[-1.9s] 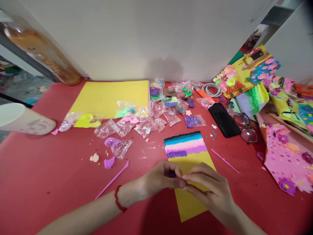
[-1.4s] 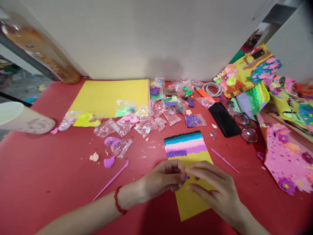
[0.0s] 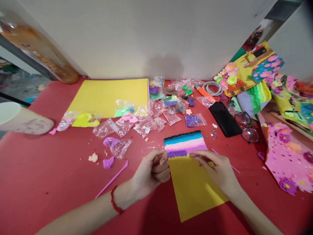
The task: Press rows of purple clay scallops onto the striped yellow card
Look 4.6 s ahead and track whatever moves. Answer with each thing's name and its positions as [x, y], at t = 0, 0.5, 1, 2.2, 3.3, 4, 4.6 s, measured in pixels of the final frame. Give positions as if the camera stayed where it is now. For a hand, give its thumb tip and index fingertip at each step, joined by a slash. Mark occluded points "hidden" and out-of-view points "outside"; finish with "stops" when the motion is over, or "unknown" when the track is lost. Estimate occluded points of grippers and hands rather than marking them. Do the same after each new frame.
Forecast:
left hand: [167, 153]/[161, 165] [180, 189]/[187, 186] stops
right hand: [198, 156]/[193, 156] [194, 152]/[191, 155] [193, 153]/[189, 154] [192, 153]/[189, 153] [198, 161]/[187, 154] [197, 159]/[185, 152] [197, 161]/[184, 151]

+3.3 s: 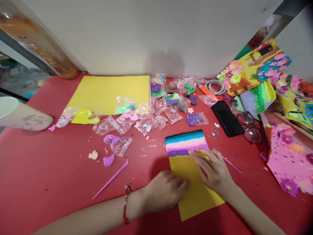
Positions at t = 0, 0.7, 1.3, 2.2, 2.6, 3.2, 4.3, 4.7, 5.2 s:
left hand: [183, 188]/[187, 184] [182, 187]/[186, 184] [182, 187]/[187, 184] [194, 191]/[195, 189] [195, 193]/[195, 200] [177, 195]/[191, 200] [186, 165]/[188, 164] [202, 166]/[197, 170] [202, 173]/[191, 175]
right hand: [200, 160]/[189, 154] [199, 159]/[187, 151] [199, 161]/[186, 151] [189, 190]/[189, 186] [195, 191]/[192, 194] [206, 159]/[206, 163] [201, 159]/[198, 160] [199, 167]/[195, 168] [200, 173]/[196, 173]

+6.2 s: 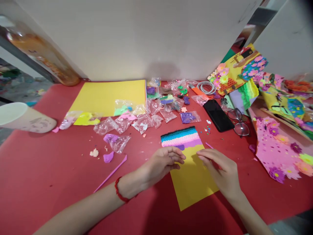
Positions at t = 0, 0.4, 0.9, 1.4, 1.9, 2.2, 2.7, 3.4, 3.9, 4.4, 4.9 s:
lump of dark purple clay: hidden hidden hidden hidden [175, 160] [178, 169] hidden hidden hidden [179, 173] hidden
left hand: [183, 163]/[183, 157] [186, 155]/[186, 161] [184, 151]/[186, 155] [183, 154]/[177, 170] [182, 161]/[182, 163] [178, 172]/[184, 174] stops
right hand: [203, 156]/[199, 158] [194, 148]/[189, 150] [186, 156]/[183, 158] [184, 159]/[180, 160] [198, 148]/[196, 147] [194, 147]/[192, 148] [190, 148]/[189, 151] [190, 148]/[187, 149] [188, 147]/[187, 147] [186, 145]/[184, 146] [194, 152]/[186, 147]

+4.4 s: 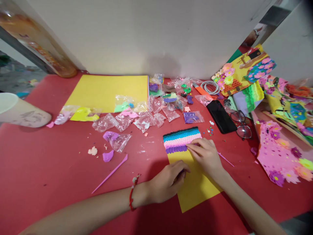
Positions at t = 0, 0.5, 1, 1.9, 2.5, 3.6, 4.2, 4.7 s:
left hand: [182, 175]/[189, 177] [183, 175]/[189, 177] [182, 174]/[189, 176] [190, 171]/[190, 166] [192, 171]/[188, 181] [191, 170]/[193, 171] [192, 173]/[191, 176] [184, 179]/[190, 179]
right hand: [189, 146]/[186, 146] [197, 153]/[189, 148] [197, 154]/[187, 147] [189, 171]/[186, 173] [193, 172]/[191, 174] [197, 165]/[194, 164] [206, 162]/[200, 163] [202, 156]/[196, 157]

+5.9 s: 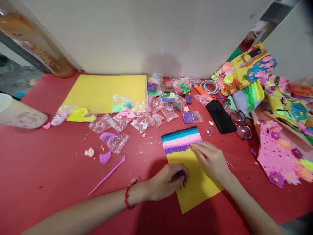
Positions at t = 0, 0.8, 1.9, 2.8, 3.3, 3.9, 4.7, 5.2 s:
left hand: [181, 181]/[188, 182] [180, 181]/[188, 182] [181, 179]/[188, 180] [187, 173]/[189, 173] [190, 175]/[191, 177] [187, 189]/[188, 195] [189, 207]/[193, 214] [190, 205]/[191, 211]
right hand: [195, 148]/[190, 148] [192, 145]/[188, 145] [199, 155]/[190, 150] [198, 168]/[191, 164] [192, 173]/[189, 175] [209, 157]/[205, 154] [200, 150]/[198, 150] [195, 149]/[193, 150]

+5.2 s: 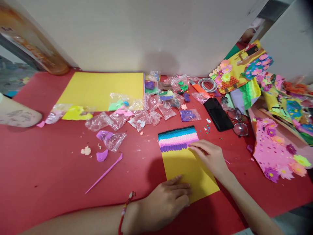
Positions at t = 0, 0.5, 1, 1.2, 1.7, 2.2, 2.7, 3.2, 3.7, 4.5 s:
lump of dark purple clay: hidden hidden hidden hidden hidden [179, 184] [176, 179] [174, 174] [172, 169] hidden
left hand: [187, 201]/[189, 207] [187, 201]/[188, 205] [186, 201]/[188, 204] [186, 201]/[188, 203] [187, 200]/[189, 202] [190, 188]/[190, 194] [191, 182]/[191, 189] [186, 173]/[183, 177] [183, 169]/[180, 170] [183, 169]/[186, 164]
right hand: [192, 146]/[191, 148] [189, 145]/[188, 146] [192, 147]/[188, 144] [195, 152]/[190, 146] [191, 155]/[188, 149] [194, 184]/[187, 180] [189, 183]/[185, 182] [196, 170]/[194, 172] [194, 164]/[193, 166] [184, 170]/[180, 171]

